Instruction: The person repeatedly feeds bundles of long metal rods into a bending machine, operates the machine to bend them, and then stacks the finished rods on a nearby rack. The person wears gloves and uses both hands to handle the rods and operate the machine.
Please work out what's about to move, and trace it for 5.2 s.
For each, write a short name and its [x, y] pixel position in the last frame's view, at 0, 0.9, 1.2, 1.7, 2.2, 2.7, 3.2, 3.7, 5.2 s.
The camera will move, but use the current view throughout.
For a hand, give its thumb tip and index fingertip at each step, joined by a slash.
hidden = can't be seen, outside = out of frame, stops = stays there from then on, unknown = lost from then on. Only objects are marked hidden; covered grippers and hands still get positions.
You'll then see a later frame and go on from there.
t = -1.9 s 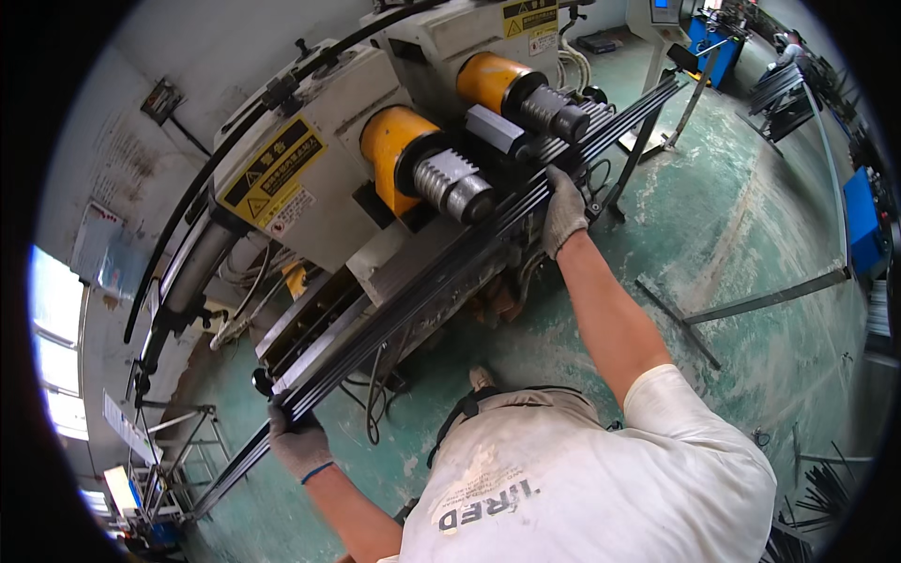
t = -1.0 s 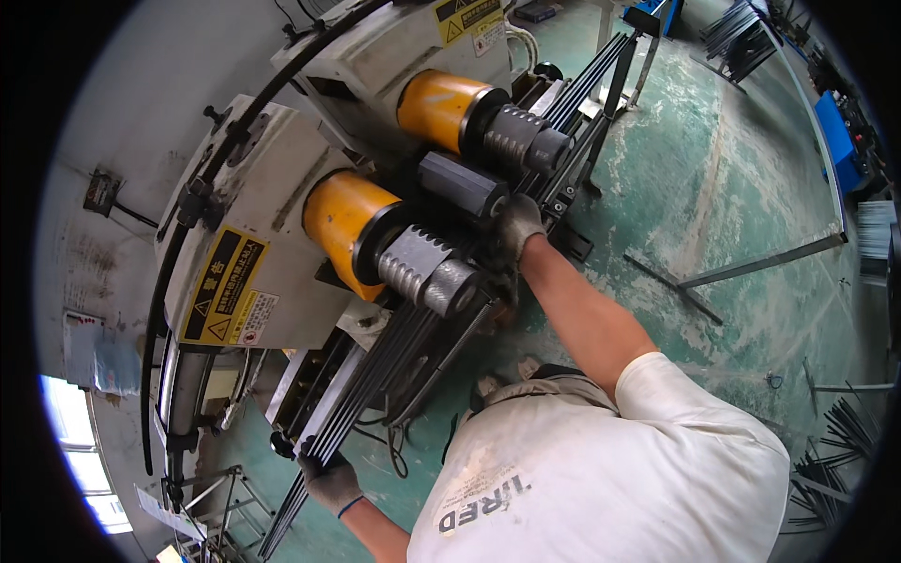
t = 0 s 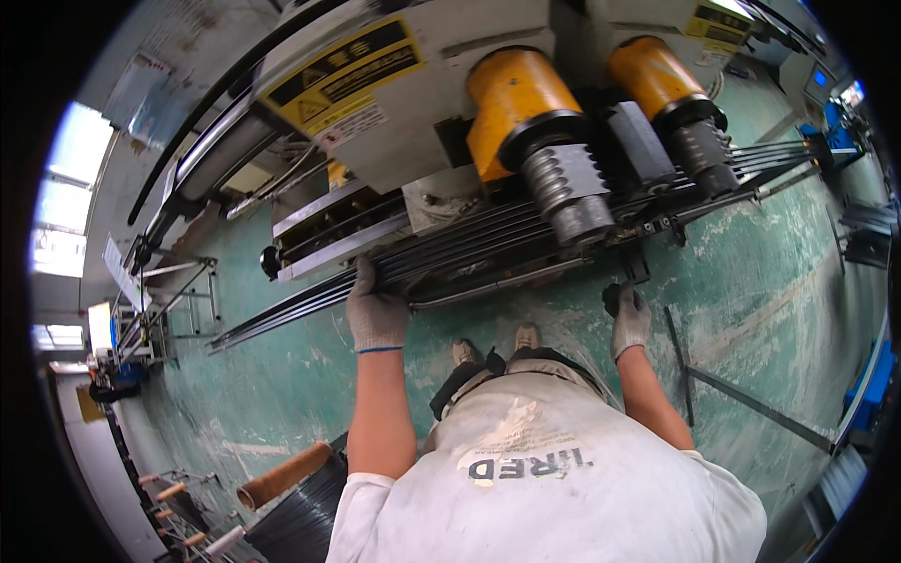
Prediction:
bundle of black metal rods: [486, 236] [422, 253] [398, 258] [385, 264] [421, 255] [476, 251] [510, 285] [492, 247] [482, 182]
left hand: [357, 260]/[374, 247] [217, 334]/[216, 328] [217, 333]/[213, 324] [218, 339]/[212, 327] [217, 335]/[215, 324] [207, 358]/[211, 334] [356, 323]/[365, 312] [390, 308]/[387, 293] [171, 78]/[187, 56]
right hand: [627, 282]/[615, 287] [580, 318]/[578, 326] [576, 316]/[575, 322] [559, 301]/[557, 312] [581, 333]/[589, 341] [552, 322]/[560, 333] [607, 277]/[611, 286] [594, 298]/[594, 306] [652, 152]/[645, 146]

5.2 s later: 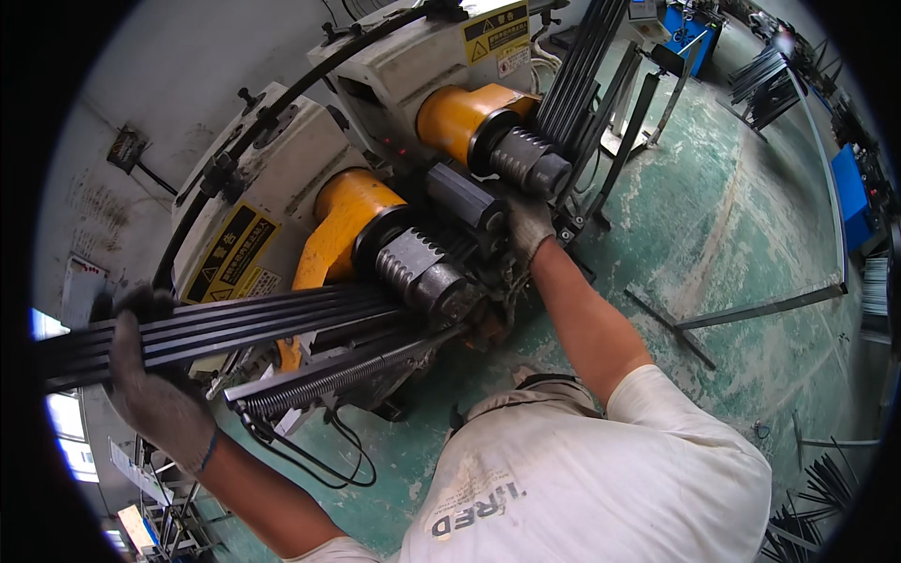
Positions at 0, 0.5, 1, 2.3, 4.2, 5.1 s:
bundle of black metal rods: [345, 304] [375, 272] [375, 274] [348, 265] [531, 533] hidden
left hand: [124, 317]/[125, 293] [261, 88]/[250, 84] [253, 90]/[246, 94] [204, 104]/[202, 92] outside unknown
right hand: [493, 187]/[489, 183] [500, 183]/[495, 178] [498, 185]/[494, 180] [499, 193]/[495, 191] [477, 349]/[468, 338] unknown

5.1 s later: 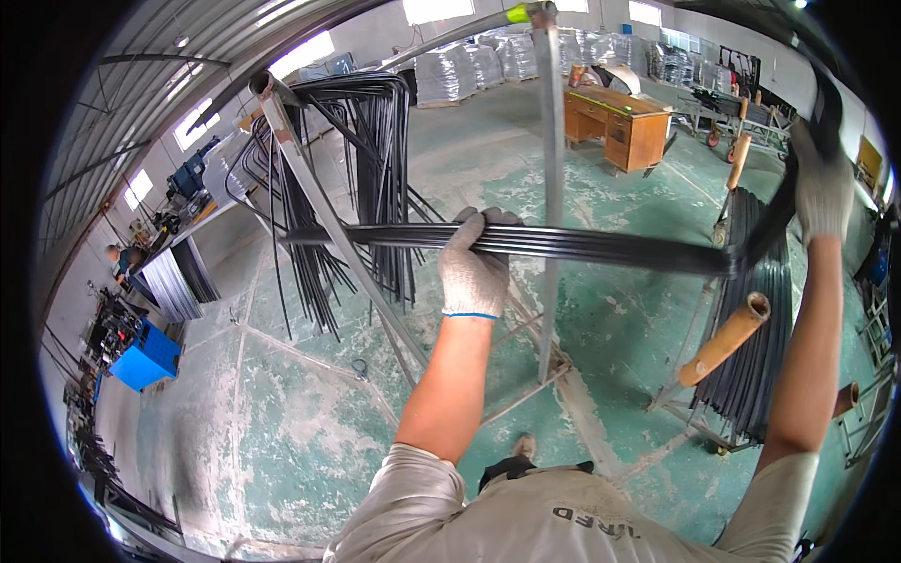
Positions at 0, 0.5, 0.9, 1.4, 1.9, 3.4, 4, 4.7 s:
bundle of black metal rods: [676, 256] [398, 189] [421, 170] hidden hidden hidden hidden hidden
bundle of black metal rods: hidden hidden hidden hidden [748, 334] [754, 376] [743, 462] hidden
left hand: [479, 216]/[479, 208] [389, 207]/[402, 194] [433, 243]/[436, 243] [719, 272]/[719, 263] [765, 302]/[763, 300] [741, 389]/[739, 390] [786, 413]/[785, 415] unknown
right hand: [802, 140]/[810, 135] [355, 84]/[356, 73] [509, 270]/[507, 239] [695, 409]/[711, 414] [714, 377]/[734, 392] [704, 498]/[698, 512] outside unknown

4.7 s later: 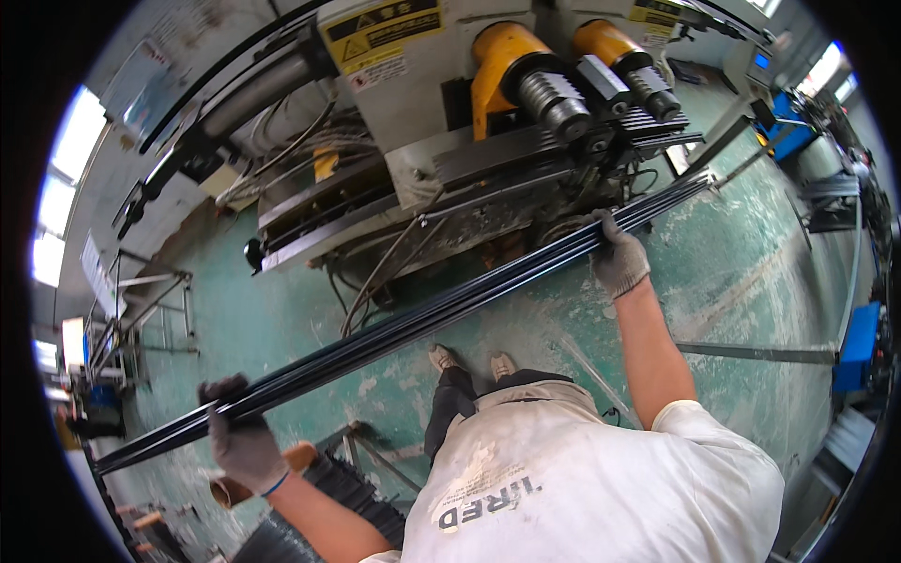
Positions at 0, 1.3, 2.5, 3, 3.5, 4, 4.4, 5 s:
bundle of black metal rods: [429, 317] [487, 161] [464, 174] [399, 207] [411, 203] [467, 236] [487, 261] [480, 186]
left hand: [216, 409]/[214, 378] [278, 222]/[290, 211] [354, 199]/[365, 190] [210, 298]/[214, 289] [195, 303]/[200, 290] [207, 330]/[219, 315] [330, 289]/[341, 275] [323, 252]/[350, 239]
right hand: [606, 216]/[599, 212] [605, 120]/[596, 123] [603, 200]/[607, 209] [576, 280]/[573, 288] [571, 299]/[574, 309] [552, 259]/[555, 269] [581, 238]/[584, 246] [598, 228]/[599, 228]

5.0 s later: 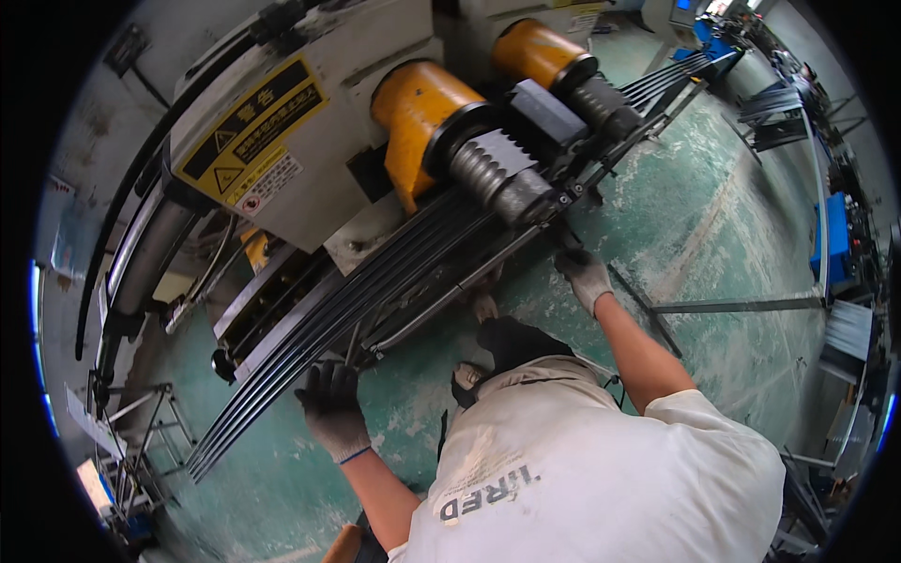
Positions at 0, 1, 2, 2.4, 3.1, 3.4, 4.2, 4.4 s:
bundle of black metal rods: [422, 242] [378, 232] [373, 150] [375, 155] [393, 157] [393, 167] [392, 83] [413, 125]
left hand: [294, 393]/[313, 367] [110, 350]/[131, 310] outside outside outside outside outside outside
right hand: [561, 260]/[561, 255] [562, 145]/[552, 142] [553, 124]/[545, 116] [552, 125]/[544, 118] [551, 123]/[544, 118] [550, 123]/[542, 119] [541, 150]/[542, 140] [539, 151]/[531, 149]

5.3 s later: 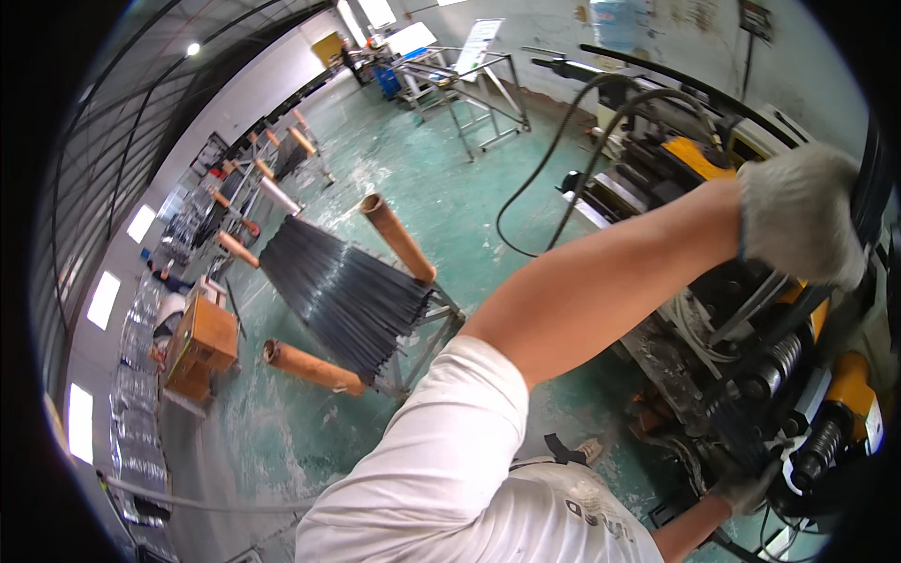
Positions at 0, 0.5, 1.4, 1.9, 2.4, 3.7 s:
bundle of black metal rods: [767, 345] [445, 447] [188, 470] outside hidden hidden
left hand: [832, 251]/[827, 239] [299, 390]/[291, 376] outside outside [260, 447]/[269, 445] [292, 389]/[299, 394]
right hand: [778, 457]/[772, 447] [629, 359]/[639, 350] [98, 436]/[97, 420] [277, 530]/[271, 529] [359, 369]/[374, 351] [379, 347]/[390, 340]

